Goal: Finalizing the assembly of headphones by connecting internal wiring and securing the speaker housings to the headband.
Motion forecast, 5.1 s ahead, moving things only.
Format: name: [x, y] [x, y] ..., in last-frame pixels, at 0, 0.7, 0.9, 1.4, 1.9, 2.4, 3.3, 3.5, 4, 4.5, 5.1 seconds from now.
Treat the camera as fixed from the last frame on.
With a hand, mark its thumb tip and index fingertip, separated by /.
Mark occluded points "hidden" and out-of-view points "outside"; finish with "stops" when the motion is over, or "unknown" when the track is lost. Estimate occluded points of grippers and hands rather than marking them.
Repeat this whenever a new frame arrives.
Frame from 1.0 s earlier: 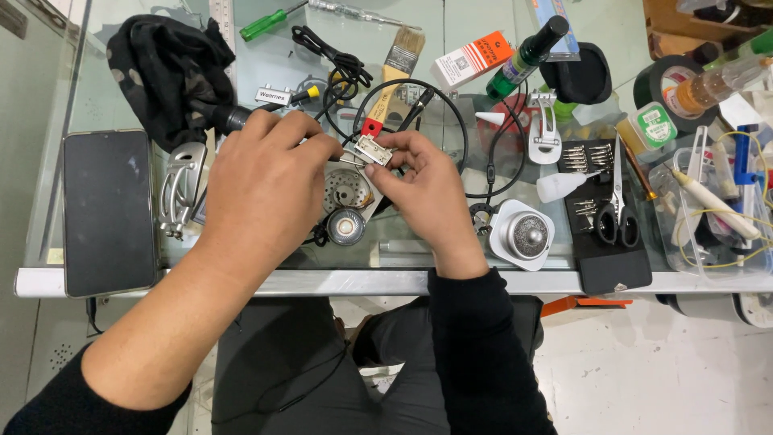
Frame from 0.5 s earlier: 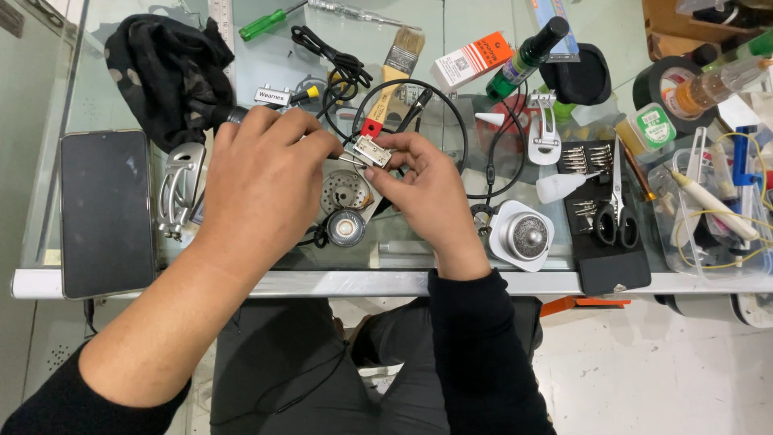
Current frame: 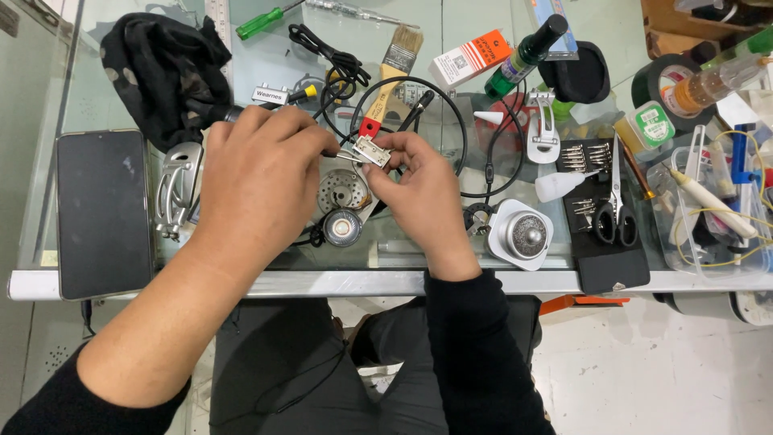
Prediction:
small black-handled screwdriver: [333, 153] [331, 149] [337, 150] [342, 137] [333, 124] [340, 152] [355, 166] [354, 145] [350, 148] [350, 180] [338, 169]
left hand: [309, 154]/[332, 153] [320, 154]/[334, 145] [327, 157]/[341, 149] [367, 155]/[358, 163] [366, 136]/[361, 149] [342, 160]/[336, 159] [346, 151]/[329, 158] [344, 157]/[338, 146] [343, 157]/[332, 147] [340, 141]/[334, 165] [338, 160]/[345, 159]
right hand: [367, 167]/[375, 149] [369, 167]/[375, 136] [370, 162]/[372, 148] [379, 157]/[375, 150] [393, 145]/[390, 121] [371, 169]/[368, 149] [377, 168]/[367, 162] [375, 163]/[364, 163] [377, 167]/[364, 162] [375, 162]/[363, 159] [372, 163]/[363, 161]

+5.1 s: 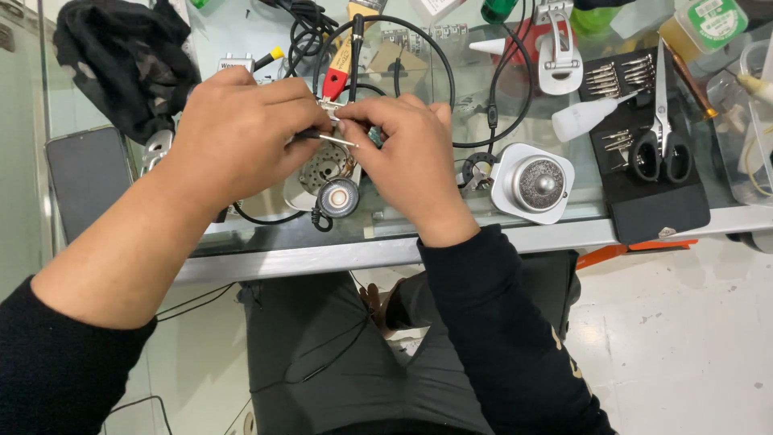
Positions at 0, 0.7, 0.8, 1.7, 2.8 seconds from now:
small black-handled screwdriver: [314, 135] [310, 127] [310, 130] [320, 151] [315, 132]
left hand: [312, 126]/[319, 124] [312, 127]/[312, 122] [312, 130]/[313, 123] [316, 108]/[294, 142] [299, 125]/[311, 121]
right hand: [343, 123]/[335, 123] [345, 118]/[332, 128] [346, 119]/[333, 126] [349, 115]/[344, 147] [355, 117]/[346, 142]

